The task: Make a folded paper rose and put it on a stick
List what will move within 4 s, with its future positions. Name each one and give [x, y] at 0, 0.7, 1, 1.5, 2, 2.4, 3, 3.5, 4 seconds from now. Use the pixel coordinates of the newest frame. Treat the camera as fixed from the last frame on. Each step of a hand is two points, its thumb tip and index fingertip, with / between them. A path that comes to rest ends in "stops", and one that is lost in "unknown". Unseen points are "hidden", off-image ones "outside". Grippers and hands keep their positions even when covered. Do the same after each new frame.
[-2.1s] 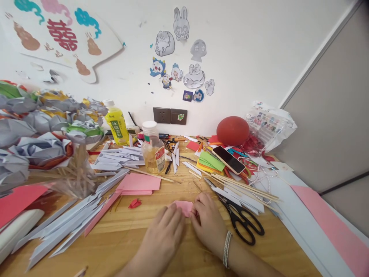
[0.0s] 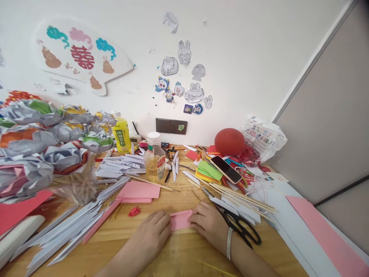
left hand: [170, 227]/[171, 230] [169, 219]/[167, 229] [169, 216]/[168, 224] [171, 227]/[178, 222] [168, 241]/[176, 229] [171, 230]/[175, 229] [177, 231]/[182, 222] [168, 252]/[175, 222] [161, 221]/[168, 211]
right hand: [188, 221]/[187, 223] [190, 221]/[190, 223] [189, 218]/[190, 222] [189, 216]/[192, 220] [192, 217]/[193, 216] [186, 223]/[185, 229] [187, 217]/[186, 220] [192, 230]/[189, 219] [189, 225]/[186, 230]

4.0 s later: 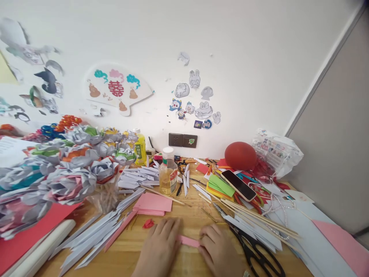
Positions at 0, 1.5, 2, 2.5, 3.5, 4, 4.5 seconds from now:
pink folded paper: [189, 241] [132, 219] [130, 225] [127, 232] stops
pink folded paper: hidden hidden [160, 205] [158, 203] [193, 260] [191, 250] [191, 250]
left hand: [173, 236]/[181, 225] [125, 227]/[129, 229] [142, 208]/[149, 206] [149, 204]/[146, 210] [188, 274]/outside outside/[199, 265] outside/[200, 257]
right hand: [202, 244]/[199, 249] [213, 244]/[202, 246] unknown

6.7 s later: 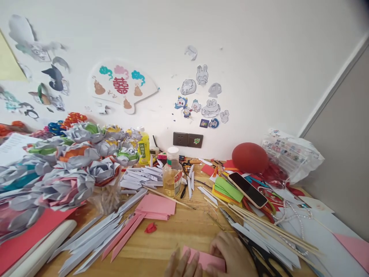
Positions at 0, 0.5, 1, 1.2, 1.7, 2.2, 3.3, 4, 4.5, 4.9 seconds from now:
pink folded paper: [203, 260] [202, 259] [202, 258] [202, 268] [195, 264] [195, 258] [196, 255] [197, 255] [194, 255] [198, 248]
right hand: [203, 268]/[214, 260] [211, 276]/[213, 260] [207, 273]/[210, 260] outside/[201, 268] [208, 264]/outside outside [199, 274]/[203, 274] outside/[204, 269] outside/[201, 261] [211, 254]/[210, 246]

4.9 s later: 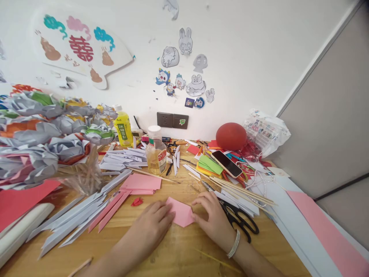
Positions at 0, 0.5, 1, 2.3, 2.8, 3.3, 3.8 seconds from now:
left hand: [169, 220]/[175, 216] [173, 222]/[171, 232] [175, 229]/[173, 238] [180, 225]/[174, 226] [180, 224]/[174, 227] [181, 224]/[174, 224] [174, 213]/[171, 212]
right hand: [191, 216]/[191, 210] [186, 219]/[188, 227] [186, 226]/[185, 234] [182, 226]/[185, 226] [179, 231]/[185, 226] [182, 231]/[186, 225] [179, 235]/[184, 217]

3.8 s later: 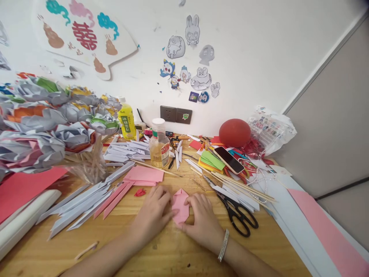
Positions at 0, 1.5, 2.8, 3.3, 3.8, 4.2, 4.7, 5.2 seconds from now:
pink folded paper: [180, 207] [182, 201] hidden hidden [178, 200] [184, 215] [184, 209] [185, 207]
left hand: [175, 205]/[173, 204] [172, 199]/[169, 206] unknown
right hand: [180, 225]/[185, 209] [191, 204]/[192, 209] unknown

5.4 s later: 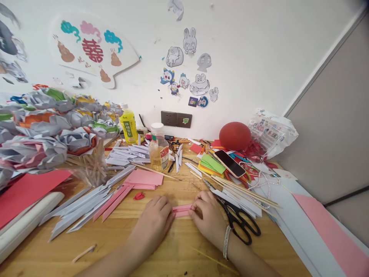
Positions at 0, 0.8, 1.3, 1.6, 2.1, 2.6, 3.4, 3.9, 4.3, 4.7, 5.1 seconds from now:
pink folded paper: [182, 211] [181, 211] [181, 210] [182, 208] [186, 207] [176, 210] [163, 214] [158, 213] [158, 214] [182, 208] [193, 197]
left hand: [172, 209]/[170, 217] [162, 224]/[169, 218] [176, 221]/[177, 220] [173, 207]/[174, 213] [181, 229]/[187, 207] [164, 241]/[171, 212] [142, 253]/[154, 220] [147, 214]/[150, 217] [146, 217]/[145, 222] [87, 206]/[95, 211] [79, 202]/[83, 207]
right hand: [192, 209]/[193, 213] [195, 210]/[196, 211] [187, 211]/[188, 216] [188, 205]/[186, 207] [192, 215]/[186, 205] [184, 223]/[181, 205] [177, 221]/[170, 214] [167, 211]/[169, 212] [169, 208]/[166, 213] [191, 210]/[189, 218] [199, 204]/[199, 210]

